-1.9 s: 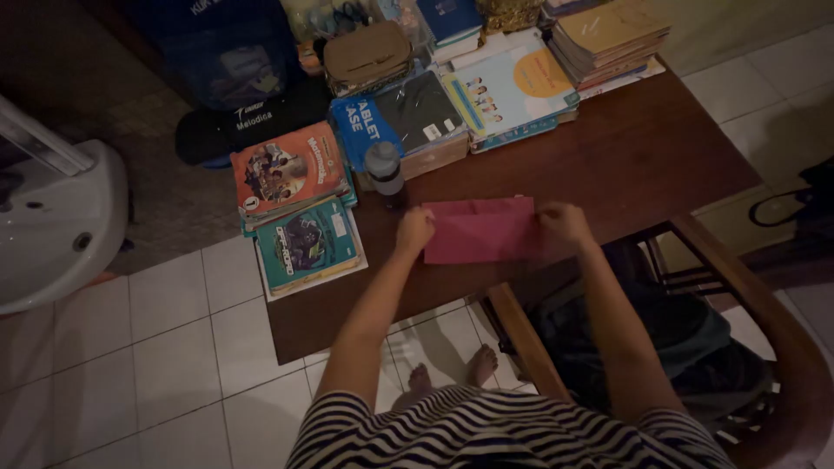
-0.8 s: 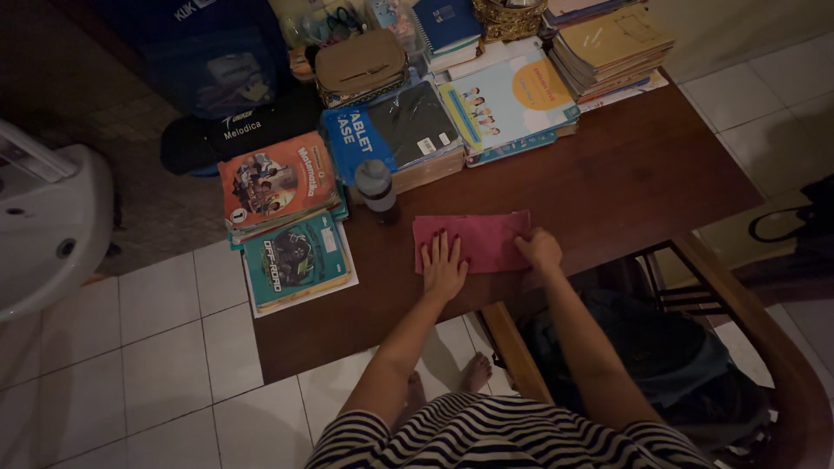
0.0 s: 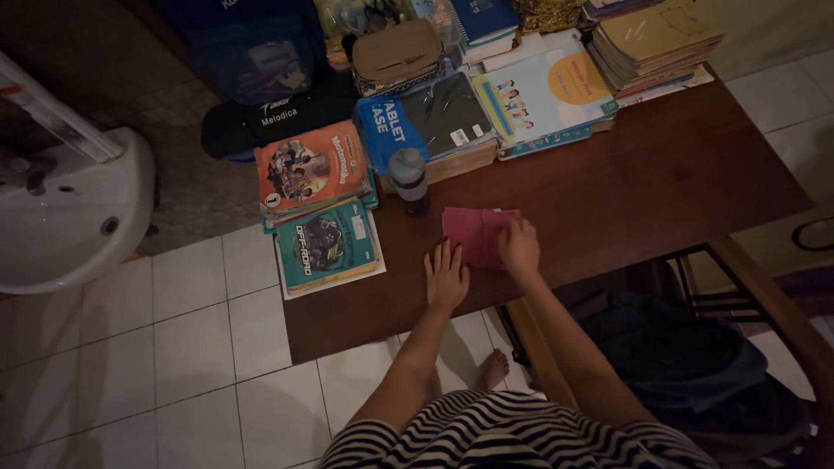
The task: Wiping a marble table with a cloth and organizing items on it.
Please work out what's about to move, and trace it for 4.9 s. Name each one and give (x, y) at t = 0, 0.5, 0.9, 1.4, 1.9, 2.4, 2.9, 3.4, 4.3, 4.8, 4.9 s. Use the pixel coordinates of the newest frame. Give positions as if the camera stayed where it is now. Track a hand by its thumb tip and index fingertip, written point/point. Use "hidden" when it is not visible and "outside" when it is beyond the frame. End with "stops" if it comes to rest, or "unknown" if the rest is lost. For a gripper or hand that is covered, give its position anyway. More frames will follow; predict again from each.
right hand: (501, 232)/(506, 225) (488, 252)/(495, 227) (487, 252)/(494, 227) (487, 252)/(494, 228) (489, 251)/(496, 228) (488, 250)/(495, 226) (489, 250)/(497, 226) (511, 243)/(528, 232) (509, 233)/(518, 217) (462, 233)/(466, 221) (470, 232)/(470, 221)

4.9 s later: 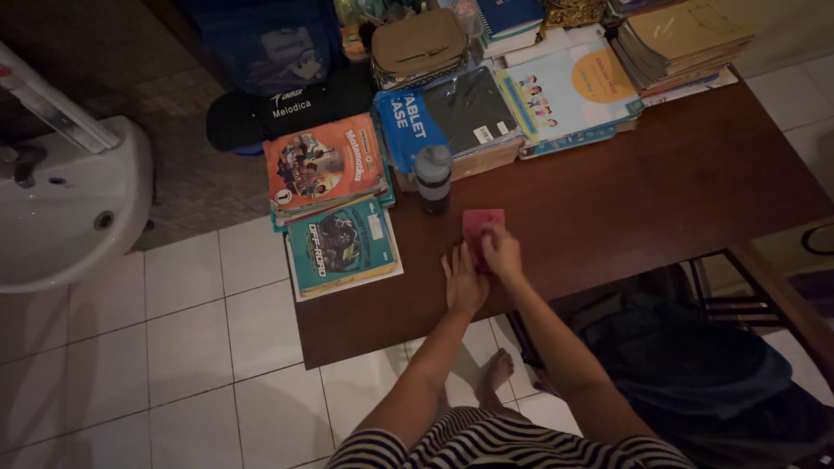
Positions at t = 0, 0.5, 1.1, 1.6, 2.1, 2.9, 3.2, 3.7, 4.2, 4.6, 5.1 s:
pink cloth: (483, 234) (483, 235) (482, 245) (492, 238) (455, 283) (413, 363) (362, 426) outside outside outside outside
left hand: (481, 274)/(463, 242) (476, 274)/(463, 244) (475, 273)/(466, 250) (458, 308)/(450, 284) (442, 353)/(429, 333) outside outside outside outside outside outside
right hand: (482, 235)/(482, 224) (473, 245)/(471, 226) (469, 263)/(469, 236) (471, 245)/(487, 224) (443, 299)/(443, 281) (409, 346)/(395, 351) (353, 408)/(340, 411) outside outside outside outside

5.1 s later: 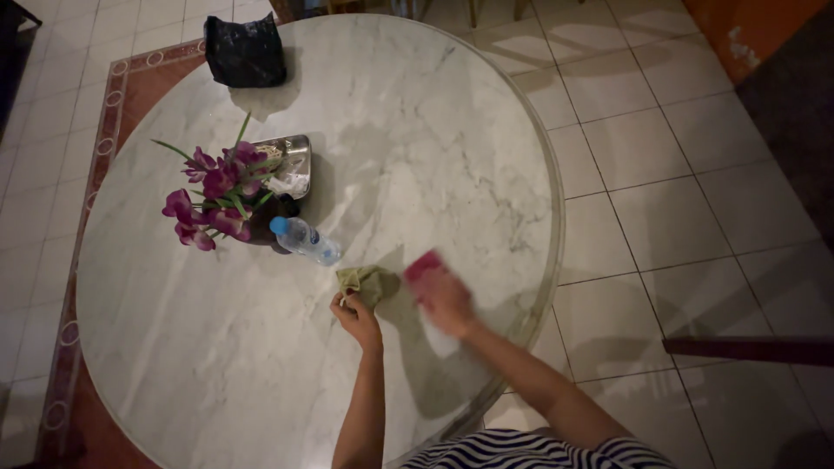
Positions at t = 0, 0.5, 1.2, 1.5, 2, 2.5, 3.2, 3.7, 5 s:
pink cloth: (429, 278) (478, 201) (405, 275) (476, 203) (361, 219) (507, 158) (483, 236) (468, 377) (337, 349)
olive green cloth: (365, 285) (354, 280) (373, 288) (376, 289) (373, 288) (372, 288) (386, 301) (394, 336) (247, 384)
left hand: (350, 294)/(344, 290) (350, 292)/(344, 290) (339, 250)/(309, 253) (367, 268)/(328, 265) (376, 275)/(357, 265) (375, 275)/(358, 266) (368, 280)/(370, 282) (366, 307)/(371, 305) (223, 342)/(234, 342)
right hand: (421, 300)/(418, 288) (478, 211)/(475, 201) (409, 298)/(399, 283) (463, 239)/(466, 221) (364, 242)/(354, 227) (506, 173)/(510, 156) (479, 239)/(481, 233) (465, 375)/(459, 361) (351, 344)/(350, 319)

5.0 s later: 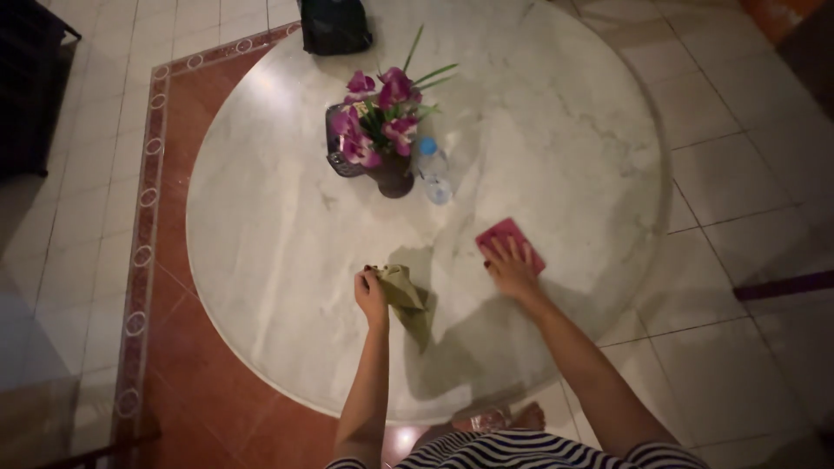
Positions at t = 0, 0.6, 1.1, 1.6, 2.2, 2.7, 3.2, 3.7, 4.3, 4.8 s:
pink cloth: (509, 248) (506, 232) (531, 253) (437, 197) (604, 283) (551, 268) (527, 288) stops
olive green cloth: (405, 300) (405, 285) (405, 285) (405, 285) (425, 291) (446, 295) (462, 256) (488, 253) (522, 280) (589, 278)
clear water bottle with blue cap: (434, 171) (441, 169) (443, 137) (452, 137) stops
left hand: (367, 269)/(374, 271) (446, 194)/(421, 174) (458, 158)/(434, 152) (420, 231)/(411, 214) (405, 263)/(405, 247) (452, 251)/(453, 249) (467, 229)/(475, 227) (485, 244)/(490, 234) (542, 244)/(551, 243) (579, 263)/(575, 243)
right hand: (485, 267)/(480, 245) (494, 248)/(496, 223) (518, 270)/(521, 243) (422, 227)/(424, 197) (589, 283)/(588, 265) (549, 277)/(549, 258) (482, 262)/(485, 255) (512, 234)/(506, 230) (547, 270)/(562, 248) (638, 260)/(637, 245)

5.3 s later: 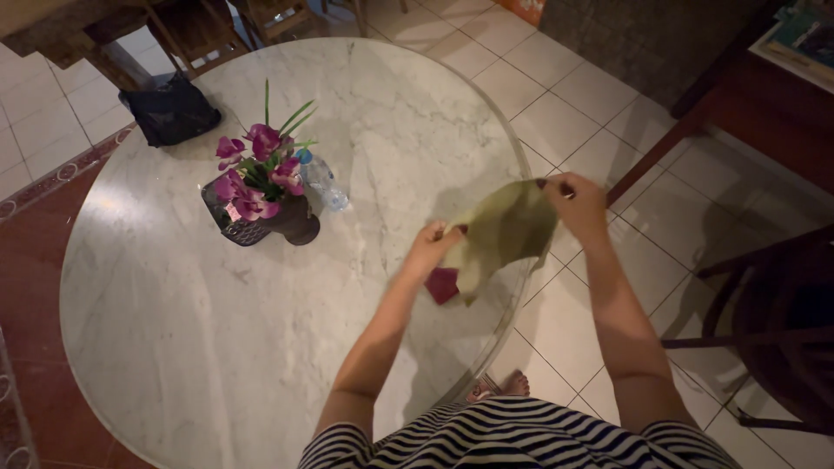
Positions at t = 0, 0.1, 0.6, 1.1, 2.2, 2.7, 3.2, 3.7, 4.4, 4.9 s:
olive green cloth: (500, 232) (493, 237) (489, 240) (510, 224) (467, 253) (467, 247) (466, 236) (470, 233) stops
left hand: (462, 234)/(459, 238) (471, 226)/(475, 226) (483, 220)/(487, 220) (441, 192)/(440, 186) (412, 246)/(413, 242) (421, 234)/(408, 219) (421, 221)/(416, 221) (419, 243)/(416, 237) (416, 223)/(412, 222) (463, 234)/(456, 215)
right hand: (544, 186)/(543, 182) (521, 205)/(520, 200) (514, 224)/(512, 217) (575, 184)/(569, 176) (523, 242)/(518, 240) (511, 228)/(516, 214) (512, 228)/(514, 221) (519, 248)/(516, 240) (521, 223)/(522, 215) (481, 243)/(482, 217)

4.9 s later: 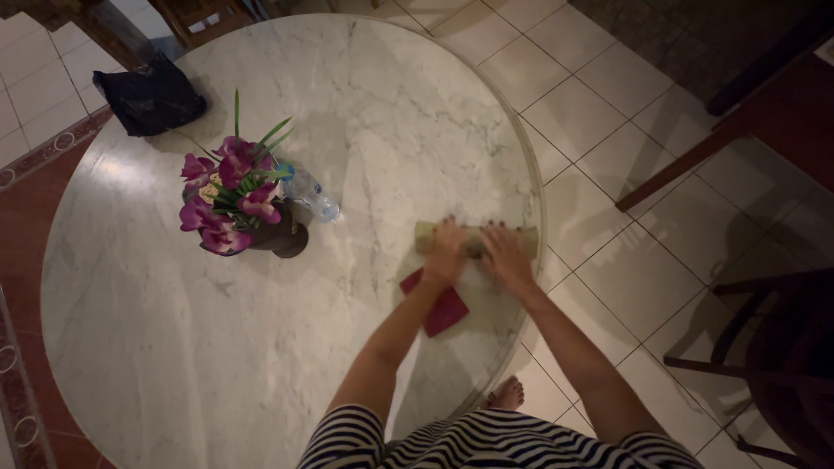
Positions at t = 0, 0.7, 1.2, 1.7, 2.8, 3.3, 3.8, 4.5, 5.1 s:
olive green cloth: (476, 240) (476, 239) (451, 235) (439, 236) (553, 256) (603, 239) (671, 191) (706, 102) (720, 22)
left hand: (466, 242)/(459, 221) (485, 271)/(478, 241) (480, 282)/(462, 251) (474, 285)/(461, 263) (543, 262)/(542, 261) (600, 230)/(607, 225) (672, 185)/(677, 170) (692, 99)/(680, 95) (695, 22)/(669, 33)
right hand: (485, 254)/(487, 226) (518, 244)/(534, 237) (459, 232)/(469, 221) (444, 245)/(439, 226) (559, 255)/(554, 257) (616, 248)/(615, 232) (691, 169)/(683, 167) (740, 90)/(726, 90) (756, 1)/(740, 10)

